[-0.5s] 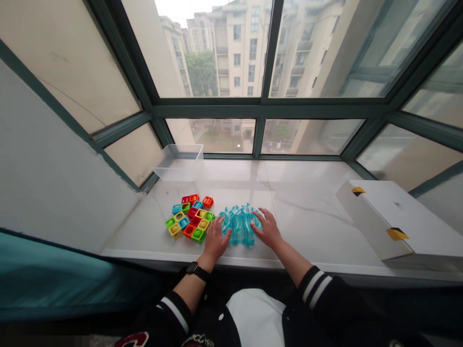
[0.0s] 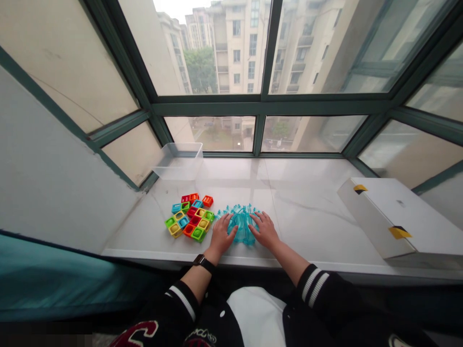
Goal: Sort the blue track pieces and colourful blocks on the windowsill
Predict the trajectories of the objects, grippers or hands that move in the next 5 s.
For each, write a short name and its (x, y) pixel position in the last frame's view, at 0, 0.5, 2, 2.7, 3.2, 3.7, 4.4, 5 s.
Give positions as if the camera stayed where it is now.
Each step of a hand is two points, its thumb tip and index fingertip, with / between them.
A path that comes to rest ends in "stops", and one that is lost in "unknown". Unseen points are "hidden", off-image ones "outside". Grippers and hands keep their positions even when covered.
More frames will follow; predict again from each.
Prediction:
pile of translucent blue track pieces: (240, 224) (251, 229) stops
wavy blue track piece: hidden hidden (270, 225) (260, 229) (276, 217) (320, 209) stops
left hand: (236, 226)/(234, 215) (245, 232)/(243, 222) (251, 240)/(253, 230) (246, 218)/(246, 213) (236, 220)/(233, 214) (226, 232)/(224, 224) stops
right hand: (250, 226)/(250, 215) (262, 235)/(261, 223) (279, 232)/(277, 229) (261, 243)/(260, 224) (284, 235)/(286, 224) (318, 220)/(324, 217) (314, 219)/(320, 216) (315, 218)/(325, 214)

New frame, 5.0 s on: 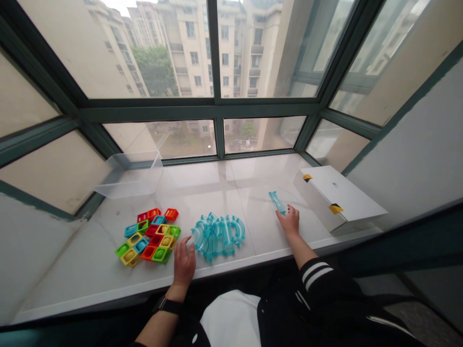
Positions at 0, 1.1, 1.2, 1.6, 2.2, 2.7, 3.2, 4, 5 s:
curved blue track piece: hidden (237, 229) (238, 229) (238, 229) (231, 225) (228, 230) (247, 216) (260, 204) (260, 205)
left hand: (192, 245)/(191, 237) (192, 246)/(193, 239) (192, 246)/(193, 239) (193, 246)/(192, 239) (203, 248)/(201, 237) (229, 251)/(227, 235) (239, 258)/(238, 238) (232, 252)/(232, 238) (221, 249)/(219, 237)
right hand: (278, 211)/(286, 205) (244, 235)/(243, 232) (244, 234)/(244, 231) (247, 229)/(246, 230) (239, 237)/(238, 233) (234, 240)/(233, 236) (253, 231)/(252, 231) (264, 214)/(262, 213) (239, 240)/(235, 234)

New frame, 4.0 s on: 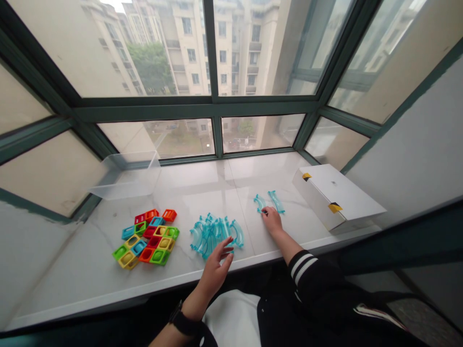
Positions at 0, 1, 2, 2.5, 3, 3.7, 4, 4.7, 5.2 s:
straight blue track piece: hidden (225, 238) (226, 232) (222, 228) (225, 224) (222, 227) (223, 224) (238, 217) (245, 205)
left hand: (232, 253)/(232, 238) (221, 250)/(218, 237) (227, 256)/(223, 240) (229, 252)/(222, 242) (222, 244)/(218, 247) (223, 251)/(219, 242) (222, 250)/(218, 240) (235, 247)/(237, 233) (251, 225)/(245, 215)
right hand: (263, 213)/(261, 212) (239, 240)/(234, 234) (235, 240)/(230, 237) (229, 240)/(228, 236) (230, 240)/(228, 236) (226, 240)/(225, 236) (227, 238)/(225, 235) (246, 234)/(239, 230) (253, 217)/(247, 212)

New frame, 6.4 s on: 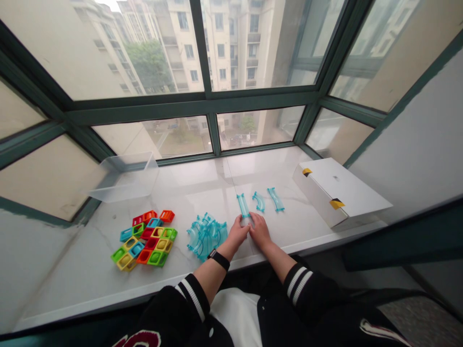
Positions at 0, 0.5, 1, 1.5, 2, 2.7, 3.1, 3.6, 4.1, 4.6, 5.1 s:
left hand: (250, 225)/(242, 215) (250, 227)/(241, 216) (250, 227)/(241, 216) (243, 230)/(234, 215) (188, 256)/(189, 241) (188, 256)/(190, 242) (189, 257)/(191, 245) (190, 257)/(192, 245) (191, 256)/(189, 246) (204, 253)/(204, 253) (202, 252)/(203, 254)
right hand: (251, 223)/(248, 213) (251, 224)/(247, 213) (250, 224)/(247, 213) (259, 221)/(254, 211) (258, 216)/(258, 207) (246, 226)/(245, 216) (245, 224)/(245, 215) (245, 224)/(244, 214) (251, 229)/(248, 218) (233, 249)/(225, 240) (229, 255)/(220, 246)

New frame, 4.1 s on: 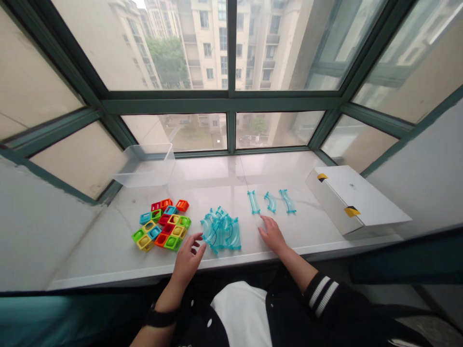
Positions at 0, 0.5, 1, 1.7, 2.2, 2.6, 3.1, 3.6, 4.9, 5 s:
curved blue track piece: hidden (218, 230) (217, 229) (212, 227) (223, 222) (230, 222) (256, 206) (272, 201) stops
left hand: (205, 244)/(203, 235) (216, 242)/(216, 243) (214, 242)/(214, 244) (209, 235)/(208, 237) (225, 229)/(221, 231) (227, 230)/(228, 228) (252, 217)/(255, 214) (275, 214)/(270, 204) stops
right hand: (261, 227)/(259, 215) (244, 243)/(236, 233) (240, 248)/(231, 239) (240, 248)/(231, 240) (231, 240)/(225, 234) (239, 234)/(236, 232) (263, 221)/(262, 218) (278, 211)/(276, 209) (275, 210)/(271, 206) (275, 210)/(271, 206)

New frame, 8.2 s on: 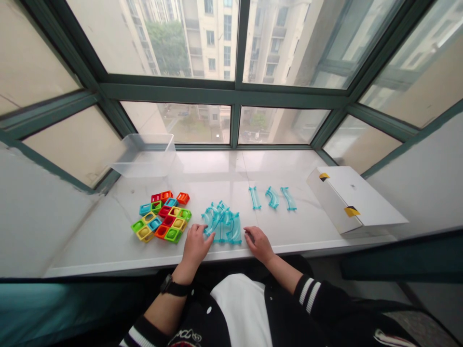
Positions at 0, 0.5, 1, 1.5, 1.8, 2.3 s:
wavy blue track piece: (213, 222) (214, 219) (234, 220) (239, 222) (240, 220) (234, 234)
left hand: (212, 232)/(208, 227) (212, 234)/(207, 225) (228, 235)/(223, 225) (237, 240)/(232, 228) (237, 240)/(236, 228) (228, 231)/(227, 223)
right hand: (247, 236)/(243, 230) (247, 235)/(243, 230) (239, 234)/(239, 231) (242, 228)/(244, 229) (240, 231)/(243, 228) (236, 241)/(235, 240)

